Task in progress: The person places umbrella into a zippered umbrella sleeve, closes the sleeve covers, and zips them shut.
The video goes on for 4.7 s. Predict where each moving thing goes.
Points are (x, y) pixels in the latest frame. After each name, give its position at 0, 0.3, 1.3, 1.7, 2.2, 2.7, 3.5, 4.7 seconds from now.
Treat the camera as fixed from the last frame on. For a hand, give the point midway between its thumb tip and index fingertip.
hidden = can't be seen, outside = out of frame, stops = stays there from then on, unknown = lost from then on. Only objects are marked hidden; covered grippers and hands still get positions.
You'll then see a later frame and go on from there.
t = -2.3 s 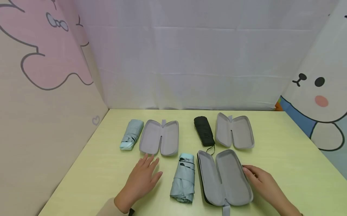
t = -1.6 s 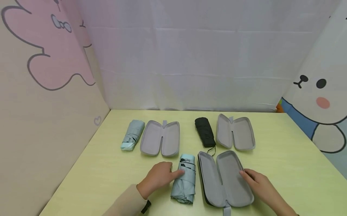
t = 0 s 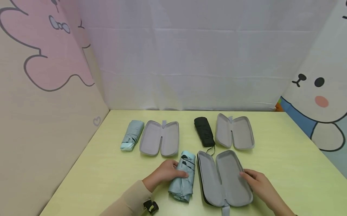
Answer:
light blue folded umbrella: (183, 176) (182, 172) (193, 168) (201, 171) (201, 173) (201, 175) (202, 177) (199, 179)
black zippered umbrella case with gray lining: (223, 178) (222, 178) (219, 179) (218, 179) stops
left hand: (183, 174) (182, 169) (192, 161) (200, 165) (201, 169) (201, 173) (196, 174) (195, 169)
right hand: (240, 171) (239, 172) (237, 172) (236, 173) (236, 173) (236, 173) (236, 173) (233, 169)

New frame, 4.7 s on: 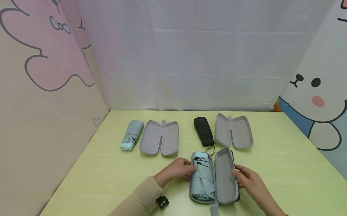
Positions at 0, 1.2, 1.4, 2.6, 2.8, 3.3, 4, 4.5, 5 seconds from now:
black zippered umbrella case with gray lining: (215, 177) (212, 175) (212, 175) (207, 176) (205, 175) stops
right hand: (232, 168) (222, 164) (220, 164) (204, 166) (201, 168) (195, 170) (188, 174) (212, 161) (208, 172)

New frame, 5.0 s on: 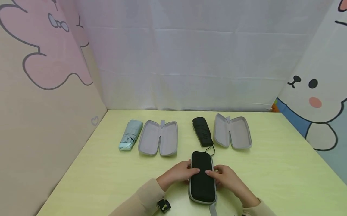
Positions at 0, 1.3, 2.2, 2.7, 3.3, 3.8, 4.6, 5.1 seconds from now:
black zippered umbrella case with gray lining: (202, 177) (195, 154) (193, 151) (194, 153) (194, 154) (193, 154) (195, 159) (195, 161)
left hand: (198, 167) (190, 147) (187, 145) (189, 146) (189, 146) (188, 147) (192, 151) (191, 153)
right hand: (207, 172) (206, 152) (211, 161) (210, 161) (210, 159) (209, 160) (212, 154) (212, 153)

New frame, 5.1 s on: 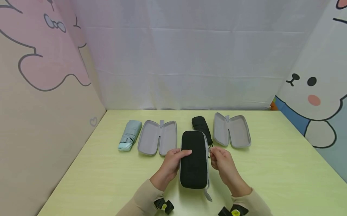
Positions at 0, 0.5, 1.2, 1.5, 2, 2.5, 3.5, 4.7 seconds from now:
black zippered umbrella case with gray lining: (195, 160) (194, 161) (196, 167) (197, 167) (194, 168) (193, 172) (203, 152) (189, 135)
left hand: (191, 152) (191, 153) (194, 158) (195, 158) (193, 160) (191, 164) (187, 158) (183, 134)
right hand: (211, 153) (211, 152) (214, 148) (215, 147) (215, 147) (214, 148) (231, 138) (218, 150)

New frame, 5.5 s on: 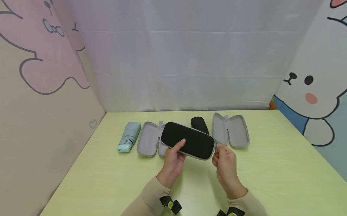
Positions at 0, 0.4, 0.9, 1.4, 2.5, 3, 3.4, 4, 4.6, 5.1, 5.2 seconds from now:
black zippered umbrella case with gray lining: (188, 141) (188, 142) (186, 143) (183, 143) (185, 144) (183, 141) (186, 142) (188, 144) (190, 148) (193, 153) (194, 154)
left hand: (182, 138) (183, 140) (181, 141) (178, 140) (181, 139) (180, 137) (183, 140) (184, 141) (187, 146) (190, 150) (192, 150)
right hand: (216, 150) (216, 150) (214, 151) (212, 150) (210, 150) (205, 154) (206, 155) (206, 154) (207, 153) (210, 150) (211, 150)

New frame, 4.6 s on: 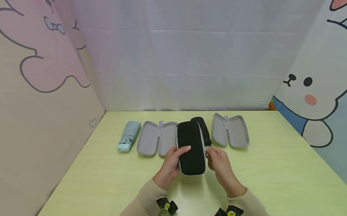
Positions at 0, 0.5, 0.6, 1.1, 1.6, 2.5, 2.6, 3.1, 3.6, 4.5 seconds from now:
black zippered umbrella case with gray lining: (191, 148) (194, 153) (194, 154) (195, 157) (196, 160) (190, 138) (187, 137) (184, 138) (184, 142) (187, 144)
right hand: (208, 153) (210, 150) (211, 150) (214, 147) (217, 146) (214, 148) (209, 150) (207, 154) (210, 151) (215, 149)

